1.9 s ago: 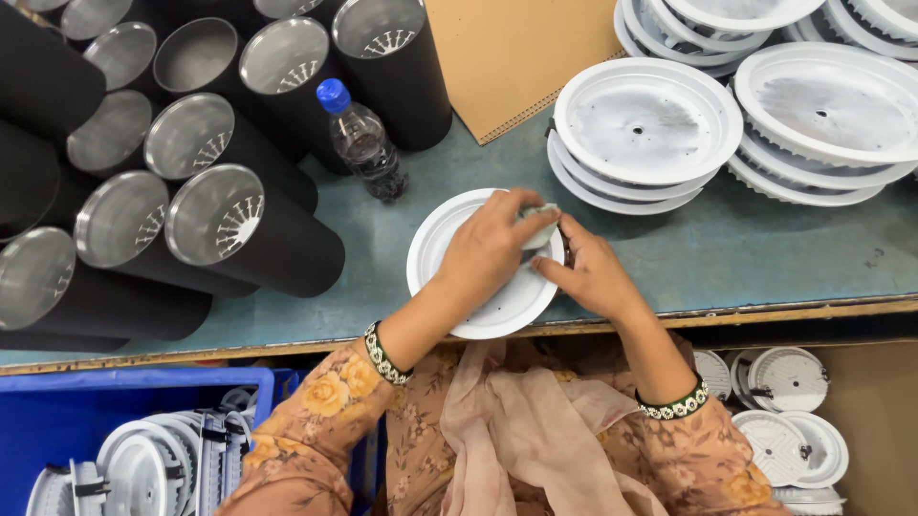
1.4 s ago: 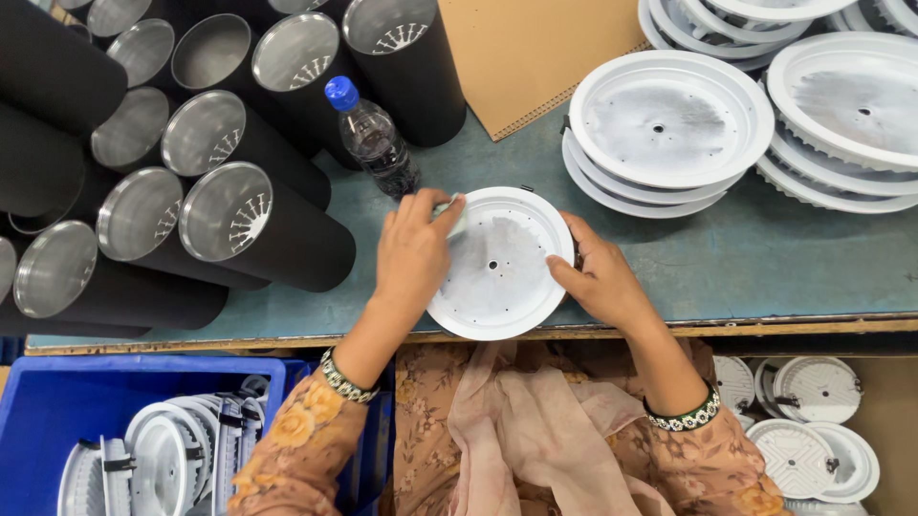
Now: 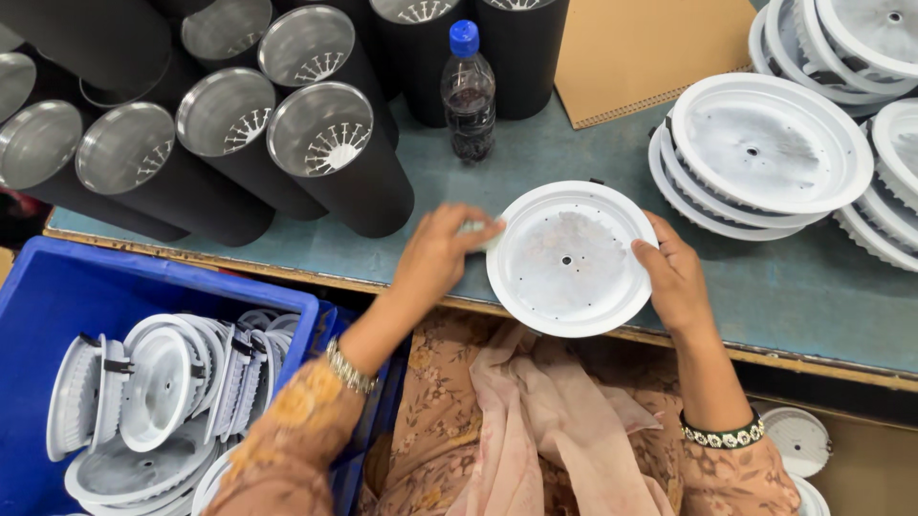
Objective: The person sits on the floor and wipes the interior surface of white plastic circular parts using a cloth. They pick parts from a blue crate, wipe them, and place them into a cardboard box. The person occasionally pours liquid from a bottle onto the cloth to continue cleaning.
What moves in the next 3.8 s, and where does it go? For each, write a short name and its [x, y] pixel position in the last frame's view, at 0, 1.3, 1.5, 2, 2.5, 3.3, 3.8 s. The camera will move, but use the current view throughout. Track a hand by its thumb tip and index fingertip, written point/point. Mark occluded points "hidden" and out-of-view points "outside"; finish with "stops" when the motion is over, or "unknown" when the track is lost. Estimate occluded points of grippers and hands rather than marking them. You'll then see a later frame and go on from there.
pale green cloth: [482, 229] [491, 242] [490, 298] [614, 336] [643, 300] [605, 210] [565, 195]
left hand: [460, 240]/[502, 223] [492, 256]/[504, 227] [491, 311]/[515, 280] [584, 347]/[637, 322] [613, 311]/[664, 296] [590, 238]/[635, 204] [552, 216]/[583, 181]
right hand: [637, 244]/[627, 214] [640, 243]/[632, 212] [640, 242]/[631, 214] [642, 240]/[632, 217] [718, 233]/[627, 214] [694, 253]/[663, 195] [662, 239]/[647, 201]

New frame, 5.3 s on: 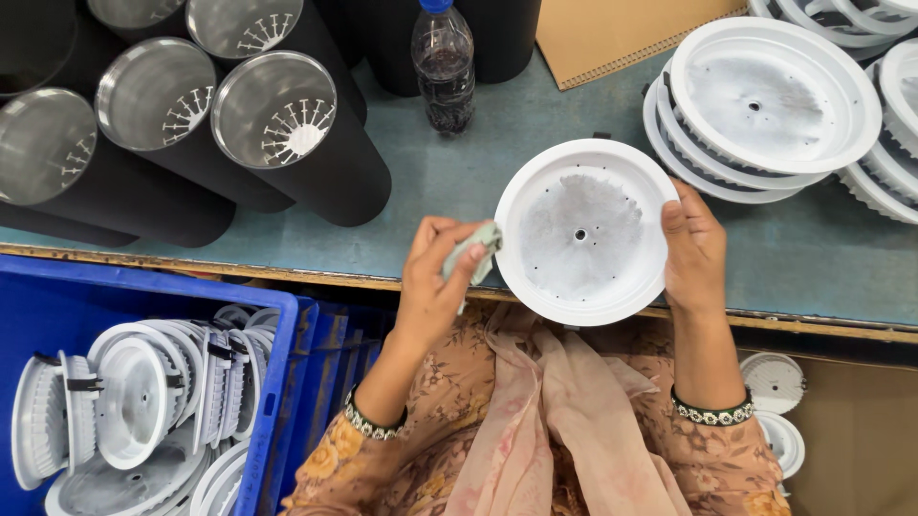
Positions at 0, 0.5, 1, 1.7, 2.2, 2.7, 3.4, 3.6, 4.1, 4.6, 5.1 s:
pale green cloth: [475, 252] [517, 187] [490, 224] [480, 240] [494, 210] [510, 190] [495, 210] [513, 189] [493, 228] [488, 252] [520, 186]
white plastic disc with gray center: [584, 234] [574, 247] stops
left hand: [478, 248]/[485, 230] [520, 192]/[525, 179] [496, 229]/[500, 219] [489, 245]/[493, 233] [503, 216]/[504, 203] [512, 193]/[519, 181] [496, 212]/[502, 202] [513, 194]/[517, 182] [490, 233]/[495, 223] [478, 262]/[489, 249] [518, 190]/[520, 180]
right hand: [673, 203]/[649, 178] [634, 209]/[626, 190] stops

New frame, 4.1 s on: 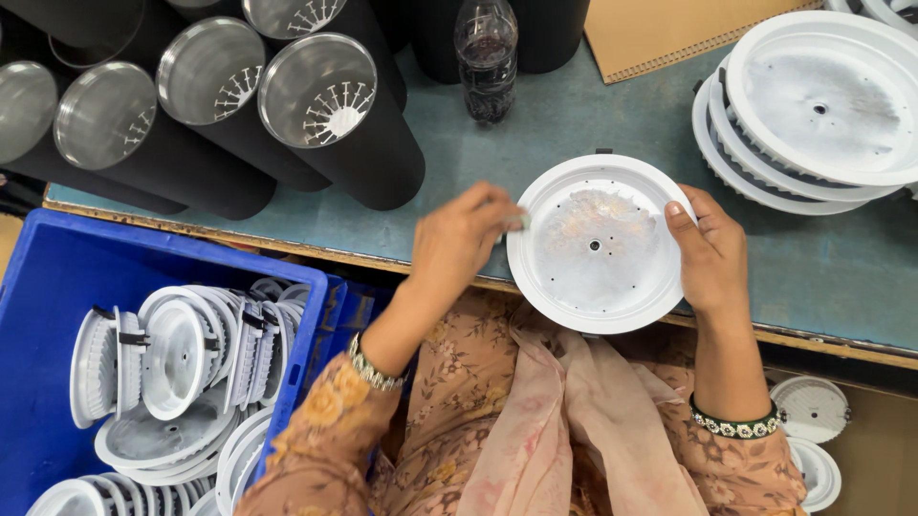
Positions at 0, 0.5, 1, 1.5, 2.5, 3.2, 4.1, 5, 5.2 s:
pale green cloth: [518, 219] [511, 243] [547, 179] [514, 221] [539, 190] [546, 171] [515, 225] [472, 215] [503, 215]
left hand: [514, 224]/[520, 214] [500, 252]/[512, 239] [545, 182]/[548, 172] [500, 225]/[516, 215] [536, 196]/[537, 185] [557, 180]/[553, 165] [519, 231]/[527, 221] [467, 186]/[471, 175] [513, 206]/[518, 190]

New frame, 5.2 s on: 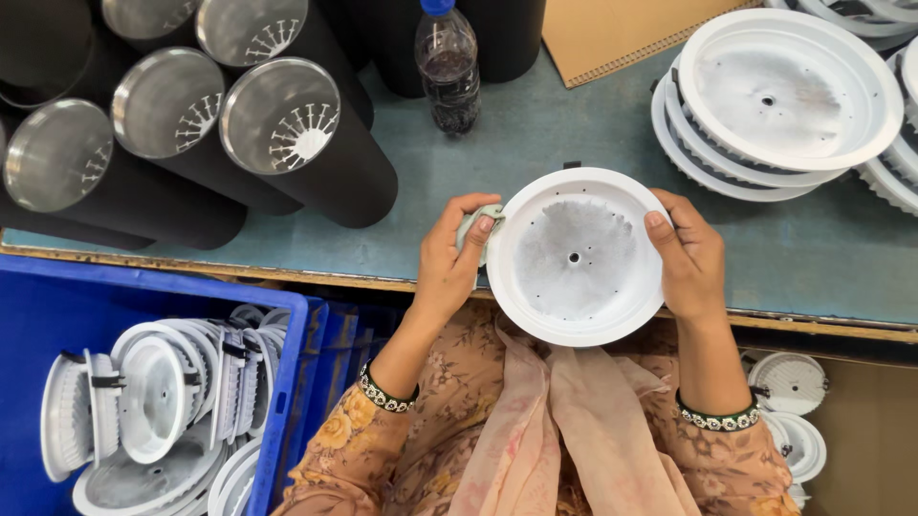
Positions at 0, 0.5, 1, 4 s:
white plastic disc with gray center: [577, 257] [577, 257] [580, 255] outside
left hand: [488, 218]/[492, 200] [490, 229]/[492, 209] [508, 235]/[500, 210] outside
right hand: [652, 214]/[639, 199] [654, 214]/[642, 200] [678, 211]/[645, 198] unknown

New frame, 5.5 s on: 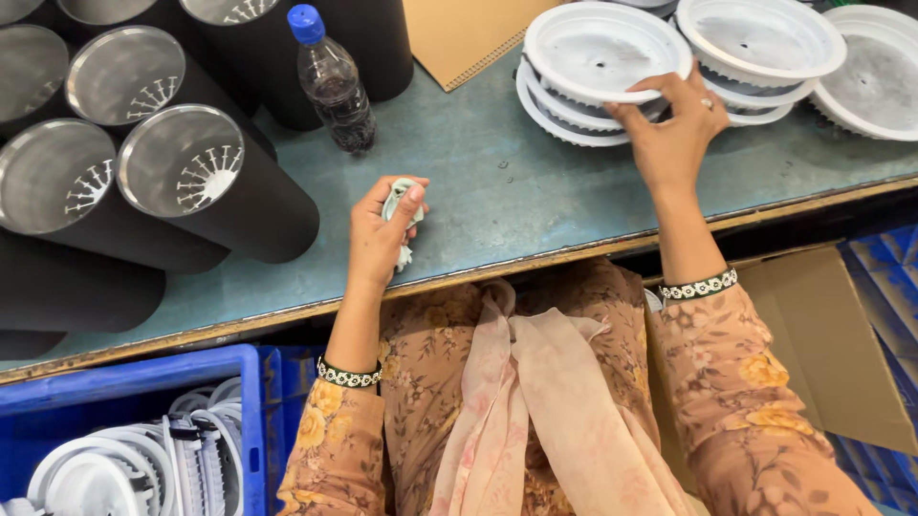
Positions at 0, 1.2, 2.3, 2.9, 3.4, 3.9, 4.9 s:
pale green cloth: [402, 215] [384, 222] [460, 160] [456, 129] [475, 144] [462, 151] [433, 174]
white plastic disc: [605, 54] [476, 216] [487, 221] stops
left hand: [416, 188]/[423, 187] [382, 193]/[401, 193] [467, 158]/[465, 144] [462, 128]/[463, 115] [477, 158]/[481, 148] [462, 164]/[467, 155] [431, 181]/[435, 172]
right hand: [608, 104]/[636, 92] [541, 225]/[532, 169] [537, 196]/[541, 179] [540, 195]/[541, 176] stops

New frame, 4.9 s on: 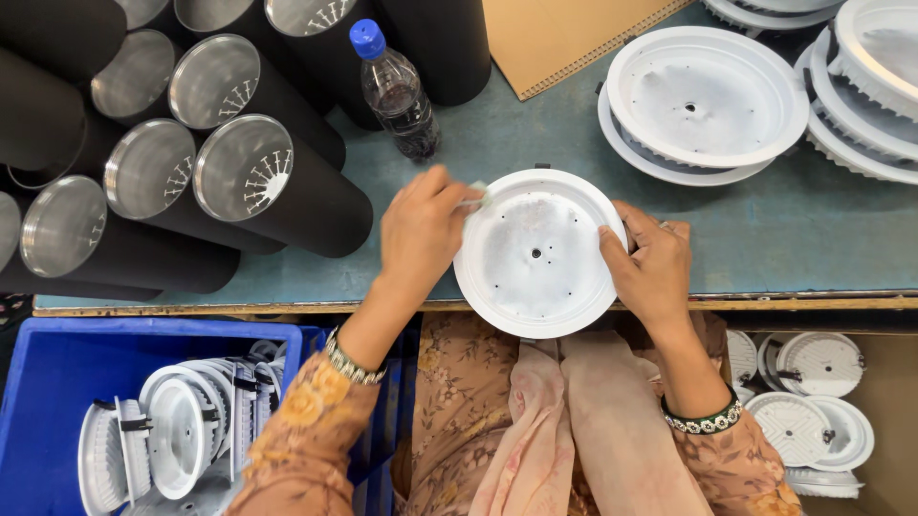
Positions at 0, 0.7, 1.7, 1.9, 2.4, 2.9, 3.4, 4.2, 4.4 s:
pale green cloth: [475, 198] [585, 180] [608, 206] [562, 173] [457, 234] [544, 174] [534, 181] [454, 228] [491, 189]
left hand: [472, 205]/[477, 197] [568, 191]/[576, 186] [590, 218]/[597, 206] [552, 179]/[556, 172] [451, 233]/[459, 227] [532, 177]/[537, 175] [524, 180]/[531, 183] [455, 221]/[458, 210] [492, 188]/[497, 180]

